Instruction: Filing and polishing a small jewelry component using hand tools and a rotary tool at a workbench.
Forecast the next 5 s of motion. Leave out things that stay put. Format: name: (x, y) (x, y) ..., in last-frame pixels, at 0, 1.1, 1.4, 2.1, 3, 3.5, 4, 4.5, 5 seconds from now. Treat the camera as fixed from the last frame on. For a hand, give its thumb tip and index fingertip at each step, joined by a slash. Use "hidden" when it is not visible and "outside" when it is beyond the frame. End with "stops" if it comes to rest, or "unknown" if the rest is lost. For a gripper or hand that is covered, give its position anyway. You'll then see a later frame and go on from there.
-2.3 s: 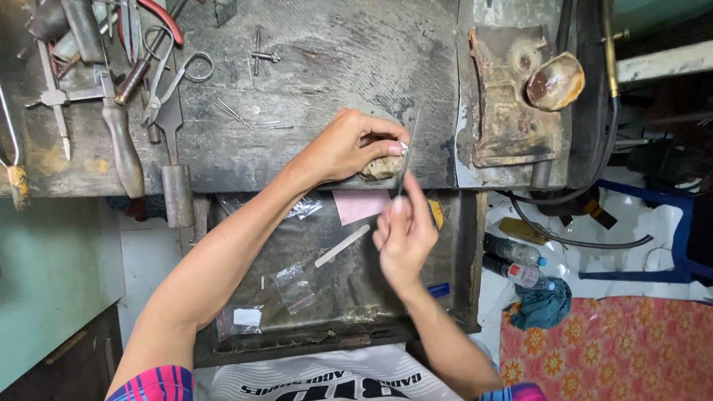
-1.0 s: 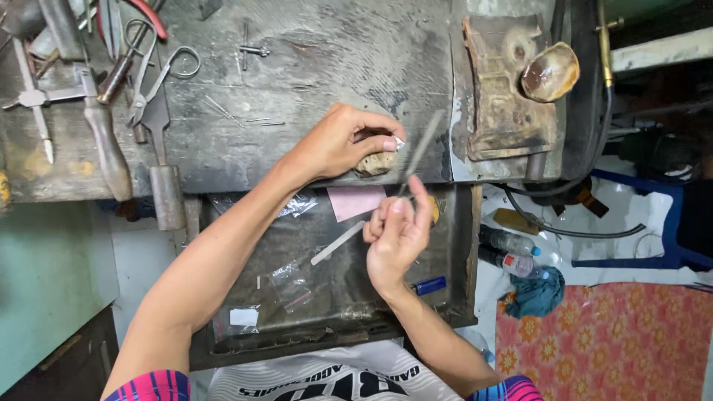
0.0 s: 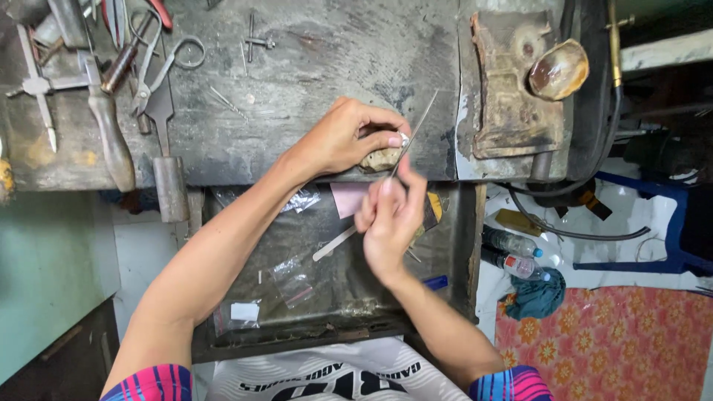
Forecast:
needle file with red handle: (405, 148) (411, 127) (410, 124) (417, 140) (428, 185) (410, 187) (398, 194) (394, 197) (405, 166)
small silver ring: (403, 139) (403, 137) (403, 137) (404, 136) (411, 171) (407, 164) stops
left hand: (405, 142)/(413, 133) (403, 142)/(410, 133) (404, 140)/(412, 133) (404, 140)/(410, 132) (404, 171)/(424, 159) (404, 166)/(402, 165) (405, 163)/(401, 170) stops
right hand: (392, 184)/(400, 165) (407, 168)/(408, 155) (409, 168)/(407, 155) (427, 157)/(422, 128) (428, 219)/(432, 192) (410, 221)/(416, 195) (394, 229)/(401, 201) (383, 227)/(399, 197) (396, 213)/(407, 183)

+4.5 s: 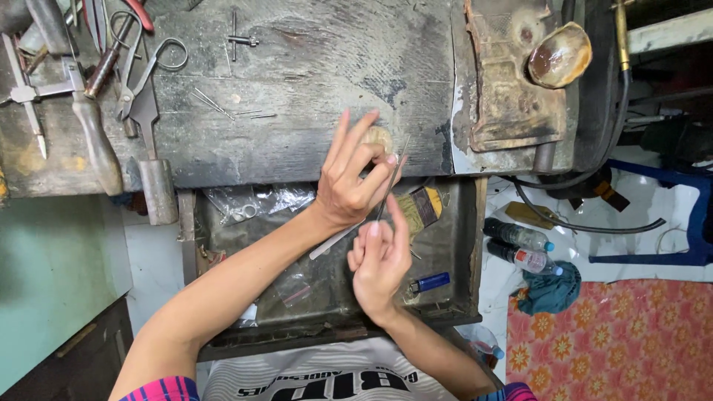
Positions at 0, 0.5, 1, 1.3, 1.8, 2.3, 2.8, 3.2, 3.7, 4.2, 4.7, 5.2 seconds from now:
needle file with red handle: (387, 195) (397, 163) (391, 193) (393, 191) (397, 164) (412, 185) (387, 168) (381, 159) (383, 153) (378, 159) (375, 161) (379, 152)
small silver ring: (396, 159) (393, 158) (393, 160) (393, 159) (394, 160) (397, 153) (387, 131) stops
left hand: (396, 156)/(387, 167) (396, 159)/(390, 165) (397, 160)/(394, 165) (398, 160)/(392, 165) (399, 164)/(393, 166) (399, 155)/(395, 159) (383, 130)/(387, 122) (385, 134)/(385, 128) stops
right hand: (376, 227)/(391, 196) (389, 211)/(400, 181) (385, 226)/(393, 196) (391, 225)/(397, 194) (401, 206)/(399, 174) (411, 205)/(416, 172) (382, 208)/(391, 177) (371, 197)/(382, 170) (371, 188)/(377, 167) (364, 193)/(372, 174) (357, 193)/(367, 176) (356, 185)/(366, 170)

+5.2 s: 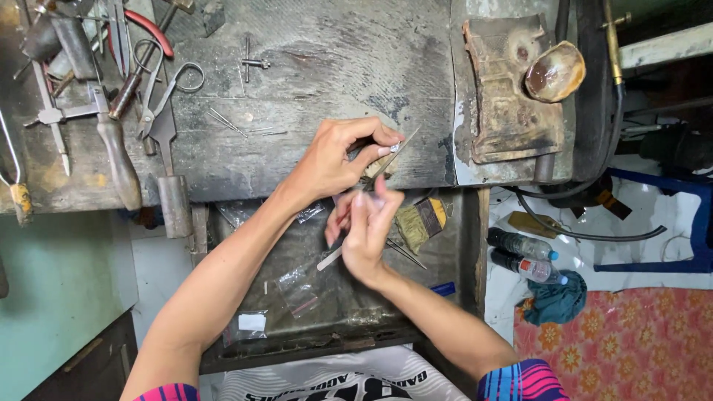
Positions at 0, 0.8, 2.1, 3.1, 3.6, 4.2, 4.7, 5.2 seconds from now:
needle file with red handle: (385, 166) (382, 167) (404, 166) (393, 171) (397, 164) (395, 168) (406, 151) (399, 171)
left hand: (391, 149)/(389, 148) (390, 150)/(390, 149) (392, 150)/(405, 143) stops
right hand: (363, 198)/(373, 183) (356, 195)/(367, 181) (402, 206)/(408, 181) (380, 207)/(386, 189) (384, 203)/(386, 190) (386, 202)/(387, 188) (395, 186)/(396, 172) (394, 204)/(393, 192)

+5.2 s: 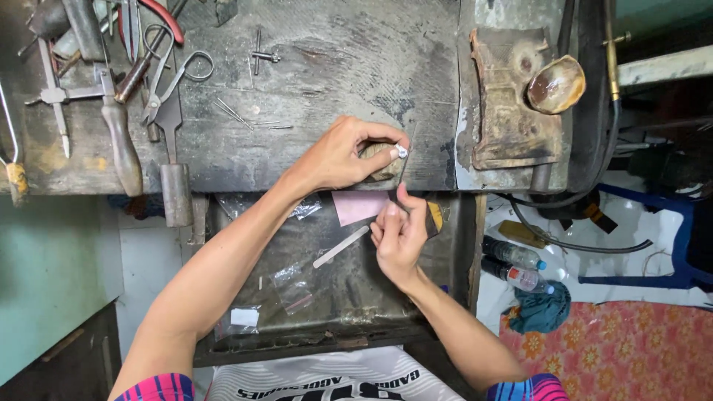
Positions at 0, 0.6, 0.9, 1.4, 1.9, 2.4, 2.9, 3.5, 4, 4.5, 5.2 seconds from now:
needle file with red handle: (402, 174) (405, 175) (406, 165) (409, 152) (416, 162) (407, 153) (416, 166) (414, 170) (409, 159) (404, 179) (410, 153)
right hand: (395, 206)/(395, 194) (405, 202)/(402, 190) (411, 197)/(405, 187) (423, 178)/(415, 170) (442, 186)/(432, 181) (428, 176)/(416, 170) (432, 187)/(420, 177) (428, 199)/(418, 189) (415, 184)/(408, 174) (402, 215)/(401, 204) (394, 186)/(399, 178)

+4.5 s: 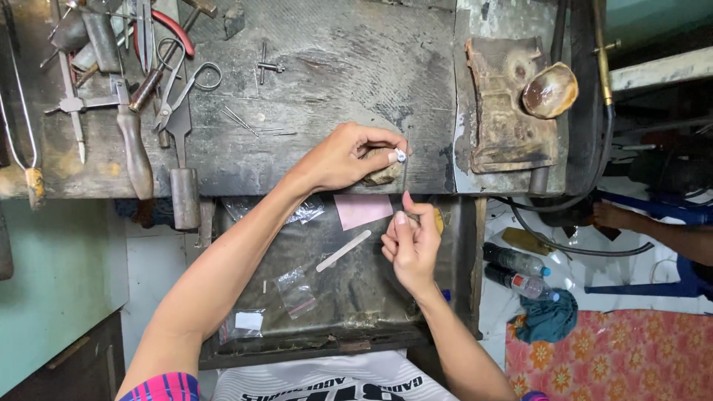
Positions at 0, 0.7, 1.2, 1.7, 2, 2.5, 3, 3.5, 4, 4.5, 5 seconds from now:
needle file with red handle: (405, 182) (410, 157) (405, 182) (421, 144) (412, 124) stops
small silver ring: (400, 155) (403, 154) (402, 153) (400, 150) (383, 159) (368, 214) (360, 207) (364, 199) (364, 188) (352, 181) (355, 173)
flat brush with yellow stub handle: (438, 222) (438, 222) (438, 222) (438, 222) (438, 222) (431, 256) (478, 241) (446, 223) (440, 206) (405, 203) (407, 252)
left hand: (395, 157)/(407, 151) (397, 158)/(411, 150) (397, 157)/(410, 152) (397, 153)/(412, 143) (382, 166)/(391, 147) (384, 238)/(384, 224) (373, 218)/(373, 211) (375, 206)/(372, 204) (371, 198)/(379, 186) (363, 184)/(370, 172) (352, 182)/(356, 154)
right hand: (403, 216)/(402, 206) (395, 188)/(400, 180) (401, 213)/(400, 204) (440, 165)/(436, 155) (455, 192)/(450, 184) (416, 251)/(450, 230) (455, 230)/(493, 211) (441, 222)/(451, 218) (449, 213)/(457, 204) (416, 215)/(434, 192) (420, 254)/(434, 228)

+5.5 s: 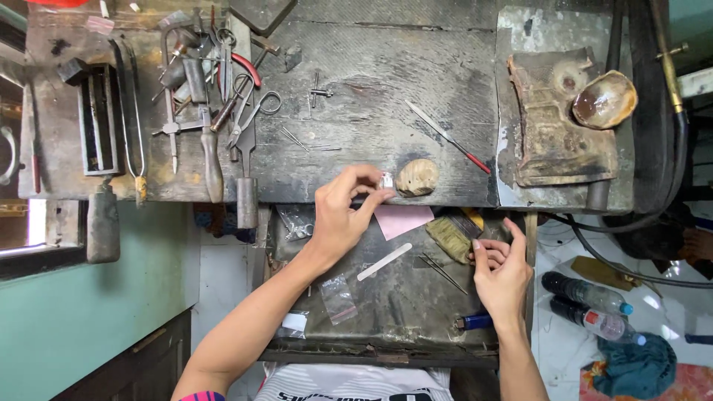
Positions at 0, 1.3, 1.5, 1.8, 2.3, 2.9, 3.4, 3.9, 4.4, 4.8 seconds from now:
small silver ring: (387, 180) (374, 168) stops
steel scissors with loop handles: (247, 117) (247, 117) (247, 117) (247, 117) (247, 117) (247, 117) (247, 117) (247, 117) (277, 123) (282, 128)
tool with grey metal cylinder handle: (195, 80) (195, 80) (195, 80) (195, 80) (195, 80) (202, 86) (211, 100) (202, 102) stops
left hand: (390, 190)/(380, 178) (379, 176)/(368, 179) (384, 182)/(370, 171) (320, 160)/(309, 140) (222, 131)/(207, 119) (196, 131)/(190, 118) (205, 138)/(196, 122) (202, 137)/(190, 123) (279, 156)/(279, 130) (270, 176)/(235, 145)
right hand: (478, 244)/(507, 221) (474, 243)/(492, 221) (475, 242)/(493, 220) (471, 241)/(486, 223) (470, 236)/(486, 220) (469, 234)/(484, 219) (474, 235)/(489, 220) (475, 236)/(492, 220) (481, 237)/(498, 223) (484, 237)/(502, 223)

